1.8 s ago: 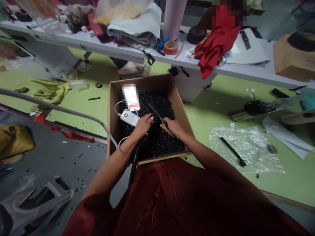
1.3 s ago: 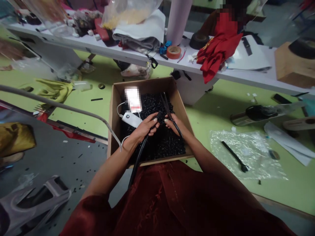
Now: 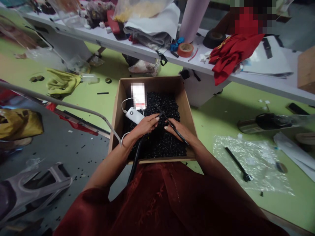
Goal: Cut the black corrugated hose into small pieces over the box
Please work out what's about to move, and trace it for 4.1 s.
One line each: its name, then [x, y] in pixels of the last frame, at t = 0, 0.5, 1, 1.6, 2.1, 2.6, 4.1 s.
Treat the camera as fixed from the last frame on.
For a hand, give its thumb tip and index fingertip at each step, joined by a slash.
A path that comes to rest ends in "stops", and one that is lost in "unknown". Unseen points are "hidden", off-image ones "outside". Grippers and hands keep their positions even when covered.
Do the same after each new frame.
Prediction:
black-handled scissors: [171, 125] [172, 126] [170, 122] [172, 118] [172, 119] [171, 121] [170, 124]
right hand: [165, 128]/[164, 122] [169, 128]/[167, 126] [169, 127]/[169, 124] [168, 124]/[169, 117] [167, 126]/[169, 118] [166, 129]/[167, 120] [170, 129]/[167, 127]

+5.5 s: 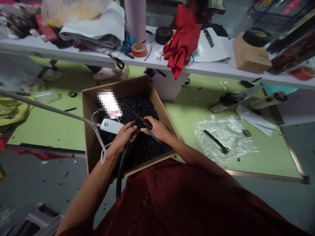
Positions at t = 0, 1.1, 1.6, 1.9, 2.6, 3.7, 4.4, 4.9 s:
black corrugated hose: [124, 151] [122, 158] [122, 160] [122, 161] [122, 159] [120, 160] [121, 161] [121, 162]
black-handled scissors: [143, 122] [149, 126] [148, 126] [146, 125] [148, 122] [149, 126] [148, 128] [148, 129]
left hand: [140, 127]/[139, 125] [132, 122]/[134, 116] [134, 123]/[136, 118] [134, 124]/[137, 121] [135, 126]/[136, 122] [135, 127]/[138, 121] [137, 127]/[137, 130] [136, 129]/[135, 132]
right hand: [142, 129]/[142, 119] [143, 132]/[144, 122] [146, 131]/[144, 126] [149, 131]/[147, 130] [146, 128]/[145, 123] [145, 132]/[145, 128] [150, 132]/[149, 132] [150, 133]/[150, 133]

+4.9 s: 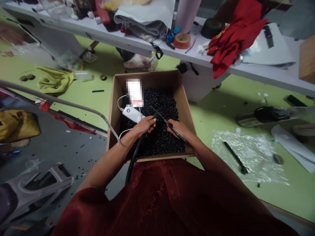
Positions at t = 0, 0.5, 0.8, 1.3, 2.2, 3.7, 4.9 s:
black corrugated hose: [137, 147] [138, 147] [139, 142] [140, 141] [138, 144] [138, 143] [136, 145]
black-handled scissors: [167, 123] [168, 123] [171, 116] [169, 119] stops
left hand: [157, 120]/[155, 123] [158, 121]/[157, 123] [156, 117]/[159, 116] [156, 114]/[159, 110] [155, 115]/[158, 115] [156, 114]/[158, 109] [156, 116]/[157, 118]
right hand: [168, 128]/[168, 128] [168, 126]/[167, 126] [169, 122]/[167, 119] [164, 124]/[164, 119] [168, 125]/[167, 126] [164, 124]/[164, 119] [168, 125]/[167, 125]

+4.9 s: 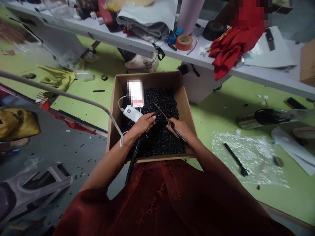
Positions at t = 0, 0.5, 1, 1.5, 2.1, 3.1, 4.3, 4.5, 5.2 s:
black-handled scissors: [169, 121] [174, 114] [171, 118] [170, 120] [170, 122] [169, 120] [169, 121] stops
left hand: [157, 117]/[158, 119] [156, 115]/[158, 113] [156, 111]/[158, 111] [158, 114]/[158, 118] [158, 116]/[158, 121] [156, 117]/[159, 116] [156, 118]/[159, 112] [156, 118]/[160, 113] [156, 119]/[159, 115]
right hand: [168, 126]/[168, 126] [170, 119]/[171, 115] [165, 125]/[166, 116] [164, 127]/[165, 118] [168, 126]/[166, 122] [168, 125]/[167, 123] [164, 127]/[164, 122] [164, 126]/[164, 122] [167, 127]/[167, 127]

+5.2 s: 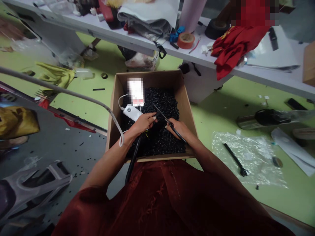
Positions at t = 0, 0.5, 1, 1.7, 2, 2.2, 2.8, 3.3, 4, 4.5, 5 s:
black corrugated hose: [137, 146] [139, 140] [139, 141] [138, 139] [138, 140] [138, 140] [139, 141] [139, 143] stops
black-handled scissors: [168, 121] [171, 116] [173, 116] [172, 118] [171, 119] [172, 120] [171, 119] [170, 120] [173, 114] [171, 118] [171, 119]
left hand: [156, 118]/[160, 115] [159, 118]/[161, 110] [158, 114]/[160, 110] [156, 111]/[159, 109] [158, 113]/[160, 111] [159, 114]/[162, 111] [158, 114]/[161, 112] [158, 115]/[159, 115] [157, 115]/[158, 105] stops
right hand: [167, 126]/[167, 126] [169, 122]/[169, 121] [168, 120]/[169, 114] [166, 124]/[167, 113] [165, 124]/[168, 112] [166, 123]/[167, 116] [170, 123]/[168, 120] [170, 125]/[169, 122] [169, 120]/[168, 116] [165, 125]/[166, 117] [165, 126]/[166, 118]

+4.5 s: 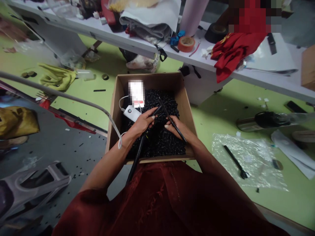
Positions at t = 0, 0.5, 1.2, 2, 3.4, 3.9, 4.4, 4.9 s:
left hand: [156, 118]/[158, 108] [156, 118]/[159, 109] [157, 120]/[161, 111] [156, 120]/[159, 118] [156, 114]/[158, 111] [156, 115]/[158, 112] [156, 116]/[159, 116] [158, 117]/[160, 120]
right hand: [165, 126]/[166, 118] [165, 127]/[166, 119] [167, 126]/[167, 123] [169, 128]/[167, 127] [167, 123]/[168, 118] [164, 127]/[166, 120] [164, 128]/[165, 121] [166, 126]/[166, 122]

